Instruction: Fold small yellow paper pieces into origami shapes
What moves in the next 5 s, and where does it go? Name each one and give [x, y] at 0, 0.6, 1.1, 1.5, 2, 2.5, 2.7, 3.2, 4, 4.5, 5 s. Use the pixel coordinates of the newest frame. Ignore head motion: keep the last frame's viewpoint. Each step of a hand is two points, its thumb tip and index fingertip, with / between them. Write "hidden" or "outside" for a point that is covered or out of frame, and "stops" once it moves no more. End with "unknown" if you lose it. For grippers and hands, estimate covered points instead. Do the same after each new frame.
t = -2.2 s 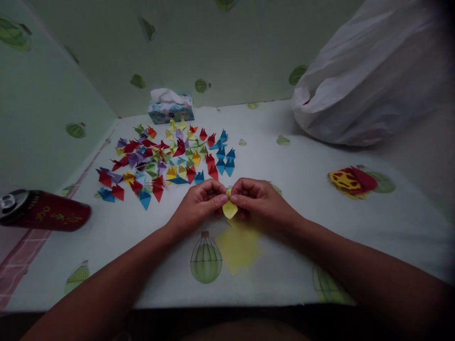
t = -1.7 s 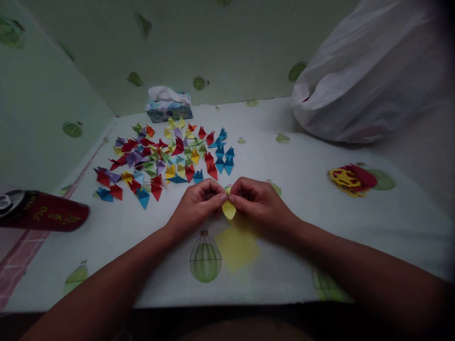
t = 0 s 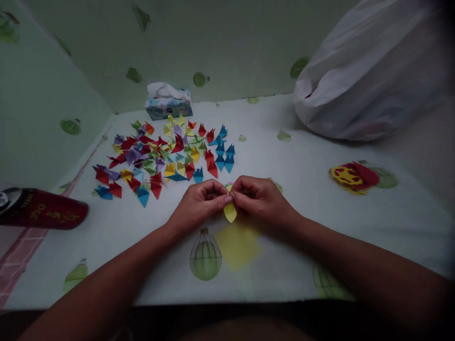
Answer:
small folded yellow origami paper: [230, 207] [225, 200] [227, 202] [227, 201] [224, 198] [225, 197] [230, 195] [228, 195] [227, 194] [227, 198] [228, 200]
left hand: [237, 198]/[226, 199] [229, 190]/[220, 190] [229, 191]/[223, 192] [224, 190]/[222, 193] [213, 185]/[215, 190] [217, 186]/[213, 190] [221, 191]/[217, 194] [225, 196]/[218, 200] [237, 203]/[232, 193] [227, 187]/[228, 198] [230, 190]/[227, 195]
right hand: [230, 195]/[235, 202] [225, 194]/[232, 197] [225, 196]/[231, 197] [224, 200]/[230, 195] [229, 191]/[235, 190] [231, 195]/[233, 198] [229, 196]/[233, 193] [234, 194]/[238, 195] [228, 192]/[233, 192] [227, 193]/[233, 195] [228, 193]/[234, 196]

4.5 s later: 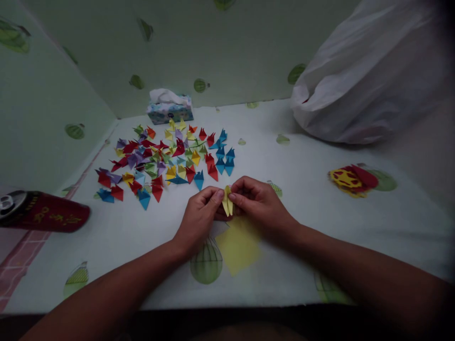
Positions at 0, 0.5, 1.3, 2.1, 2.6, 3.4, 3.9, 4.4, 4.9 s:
small folded yellow origami paper: [227, 201] [229, 203] [229, 205] [228, 205] [230, 206] [228, 206] [227, 208] [229, 210] [232, 209]
left hand: [228, 190]/[228, 201] [230, 192]/[228, 198] [229, 191]/[226, 197] [228, 191]/[226, 196] [231, 193]/[228, 198] [230, 192]/[227, 197] [230, 194]/[227, 200] [234, 195]/[230, 202] [239, 201]/[231, 204]
right hand: [228, 196]/[233, 197] [229, 196]/[234, 199] [229, 197]/[233, 201] [228, 195]/[231, 204] [229, 197]/[234, 206] [229, 197]/[232, 205] [228, 198]/[233, 208] [229, 194]/[237, 204] [230, 193]/[236, 202]

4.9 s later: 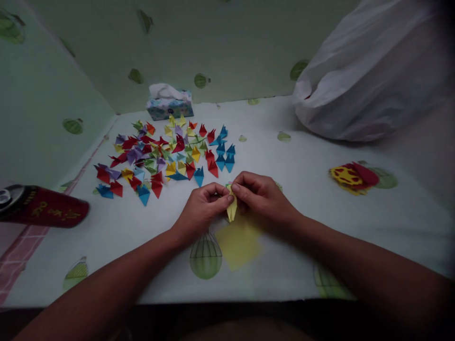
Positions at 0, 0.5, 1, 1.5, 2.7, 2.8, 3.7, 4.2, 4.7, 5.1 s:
small folded yellow origami paper: [232, 205] [232, 197] [229, 195] [228, 192] stops
left hand: [240, 196]/[231, 200] [238, 197]/[227, 190] [228, 187]/[220, 185] [225, 189]/[215, 184] [229, 191]/[222, 192] [230, 191]/[222, 191] [232, 194]/[224, 190] [223, 186]/[225, 187] [228, 190]/[223, 185] [224, 192]/[224, 192]
right hand: [230, 189]/[237, 197] [235, 185]/[239, 193] [233, 188]/[237, 193] [238, 182]/[234, 184] [231, 194]/[235, 195] [229, 194]/[235, 194] [230, 193]/[236, 191] [232, 197]/[236, 196] [232, 190]/[237, 186] [231, 188]/[236, 196]

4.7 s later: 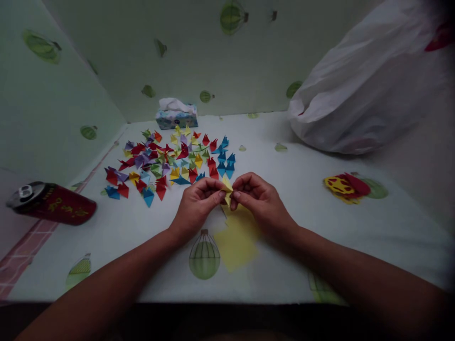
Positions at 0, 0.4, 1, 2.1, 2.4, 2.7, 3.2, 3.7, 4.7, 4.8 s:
small folded yellow origami paper: [227, 191] [226, 192] [229, 196] [227, 201] [226, 202] [226, 204] [228, 204] [228, 206] [231, 208] [233, 205]
left hand: [228, 192]/[224, 188] [224, 195]/[224, 195] [226, 200]/[224, 203] [228, 190]/[225, 195] [229, 191]/[225, 197] [231, 193]/[226, 198] [232, 195]/[226, 199] [233, 196]/[225, 201] [239, 205]/[231, 208] [233, 197]/[232, 197]
right hand: [231, 193]/[236, 189] [230, 191]/[234, 199] [232, 188]/[234, 196] [230, 191]/[234, 202] [229, 193]/[232, 202] [229, 195]/[234, 205] [230, 191]/[237, 205] [229, 191]/[236, 204] [230, 193]/[237, 201] [232, 189]/[238, 196]

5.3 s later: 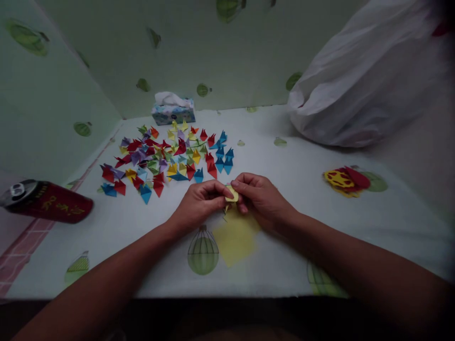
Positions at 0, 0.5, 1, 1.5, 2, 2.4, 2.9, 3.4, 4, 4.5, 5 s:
small folded yellow origami paper: [232, 196] [232, 194] [232, 193] [228, 189] [225, 197] [227, 197] [227, 194] [226, 192] [227, 191] [229, 183] [224, 194]
left hand: [236, 200]/[231, 199] [236, 195]/[225, 193] [236, 194]/[228, 200] [229, 187]/[224, 196] [230, 189]/[221, 200] [232, 193]/[224, 202] [230, 192]/[222, 199] [234, 192]/[226, 198] [227, 189]/[221, 195] [217, 177]/[215, 183] [221, 182]/[219, 193]
right hand: [228, 182]/[238, 191] [229, 181]/[238, 189] [233, 178]/[240, 186] [224, 193]/[236, 201] [225, 187]/[233, 198] [229, 180]/[236, 197] [228, 184]/[233, 194] [226, 186]/[233, 198] [229, 185]/[236, 194] [232, 179]/[239, 188] [225, 188]/[231, 198]

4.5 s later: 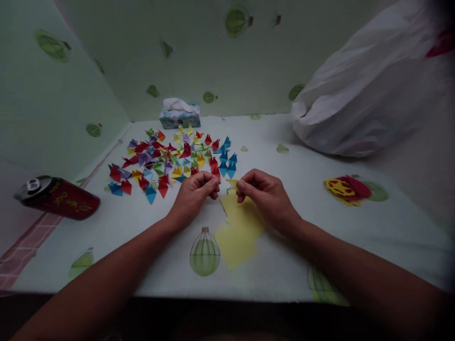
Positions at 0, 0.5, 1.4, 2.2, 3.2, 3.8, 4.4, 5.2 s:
small folded yellow origami paper: [233, 187] [228, 196] [234, 195] [229, 188] [239, 198] [236, 191] [231, 193] [228, 190]
left hand: [222, 180]/[219, 186] [226, 185]/[223, 195] [232, 191]/[229, 194] [232, 190]/[227, 185] [235, 200]/[233, 196] [234, 197]/[231, 199] [235, 193]/[231, 191] [235, 193]/[226, 195]
right hand: [236, 182]/[243, 191] [229, 190]/[235, 201] [228, 196]/[229, 205] [231, 192]/[231, 190] [234, 195]/[235, 193] [237, 192]/[235, 194] [232, 193]/[237, 196] [230, 191]/[233, 202]

